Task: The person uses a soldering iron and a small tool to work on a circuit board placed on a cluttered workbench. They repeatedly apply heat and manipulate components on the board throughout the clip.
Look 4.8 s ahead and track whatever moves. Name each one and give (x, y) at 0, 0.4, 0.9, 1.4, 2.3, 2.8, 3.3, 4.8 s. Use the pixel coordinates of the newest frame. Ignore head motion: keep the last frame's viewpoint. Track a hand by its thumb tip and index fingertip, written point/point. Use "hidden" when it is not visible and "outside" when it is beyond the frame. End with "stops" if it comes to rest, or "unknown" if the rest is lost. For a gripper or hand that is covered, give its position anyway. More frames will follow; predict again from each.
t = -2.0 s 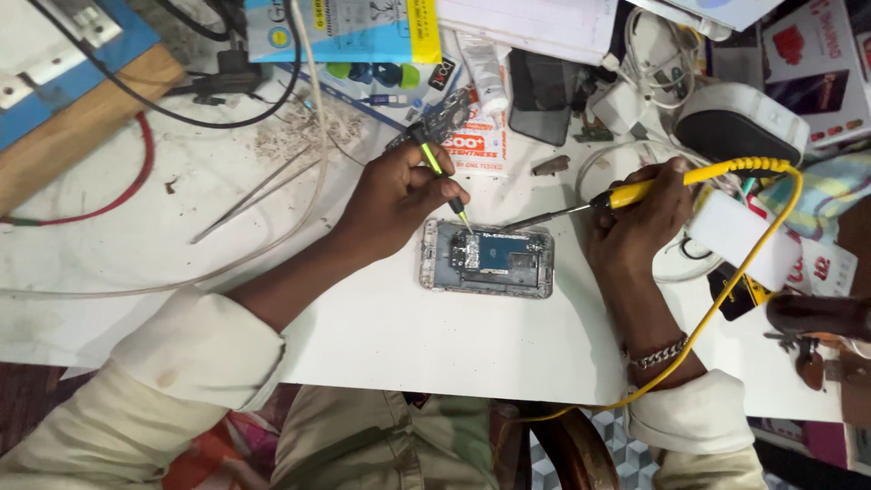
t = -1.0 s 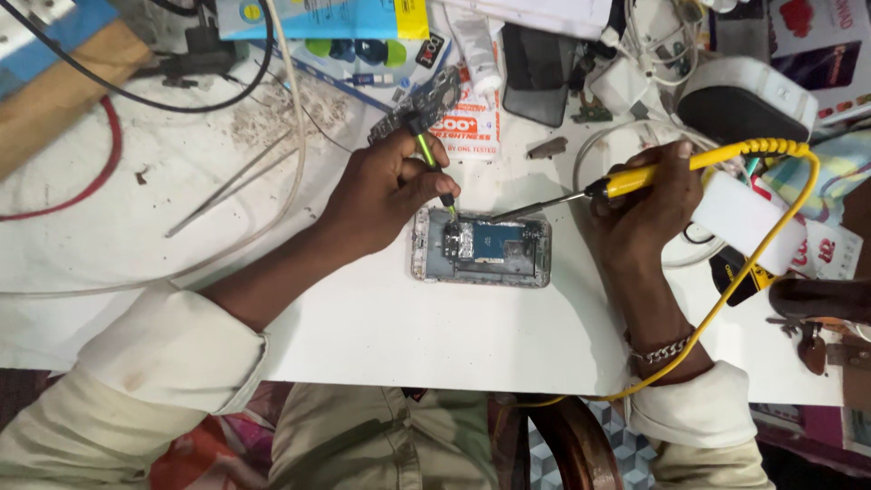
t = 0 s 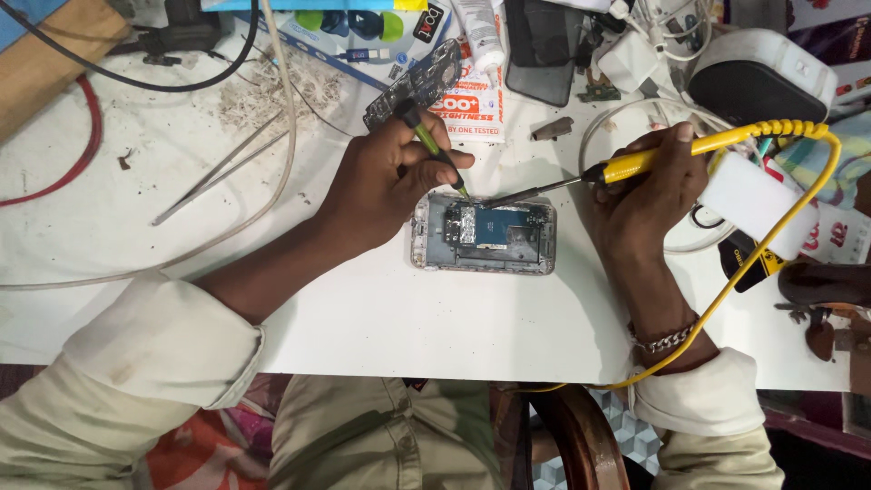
yellow soldering iron: (625, 167) (625, 168) (626, 168) (629, 175) (643, 179) (641, 180) (632, 178) (623, 177)
left hand: (448, 167)/(441, 151) (446, 171)/(445, 155) (459, 183)/(449, 163) stops
right hand: (692, 129)/(643, 150) (694, 129)/(644, 153) (697, 129)/(641, 152) (702, 139)/(642, 169) (720, 142)/(658, 175) (718, 142)/(654, 175) (706, 142)/(644, 175) (696, 145)/(636, 179)

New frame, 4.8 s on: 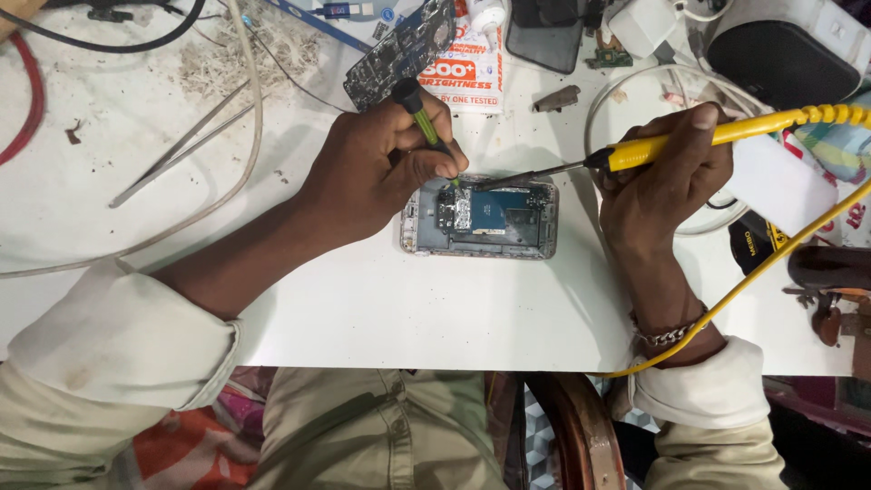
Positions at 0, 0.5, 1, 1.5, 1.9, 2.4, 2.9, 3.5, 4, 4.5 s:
right hand: (715, 116)/(646, 154) (712, 120)/(642, 156) (712, 118)/(646, 151) (714, 117)/(648, 155) (711, 115)/(648, 140) (702, 115)/(650, 140) (692, 120)/(643, 144) (692, 114)/(639, 149) stops

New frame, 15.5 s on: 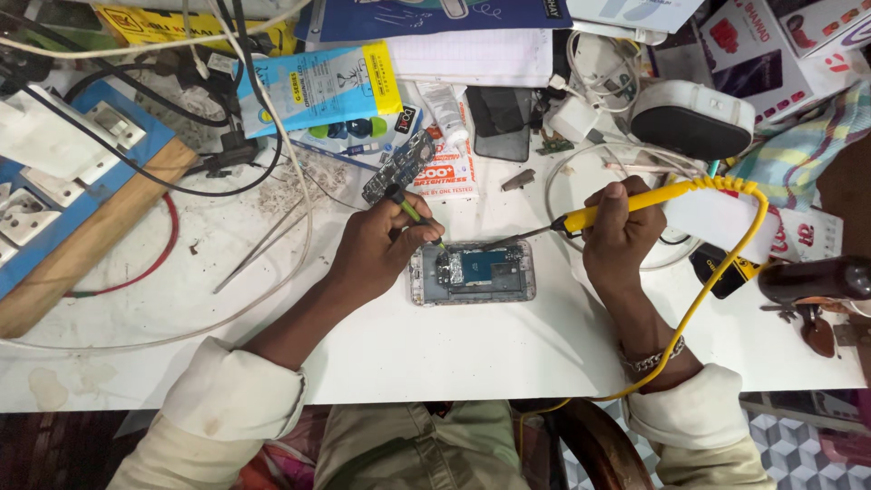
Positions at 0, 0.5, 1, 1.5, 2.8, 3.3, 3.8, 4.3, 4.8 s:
right hand: (617, 183)/(592, 211) (619, 184)/(594, 211) (623, 182)/(600, 208) (627, 182)/(601, 208) (626, 181)/(602, 206) (630, 181)/(605, 205) stops

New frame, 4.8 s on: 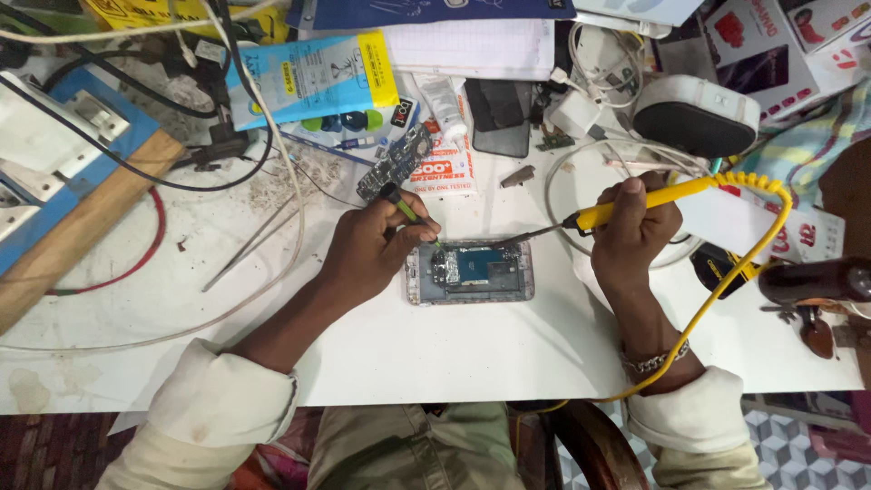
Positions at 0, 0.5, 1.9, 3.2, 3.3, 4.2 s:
left hand: (427, 227)/(420, 214) (432, 236)/(421, 217) stops

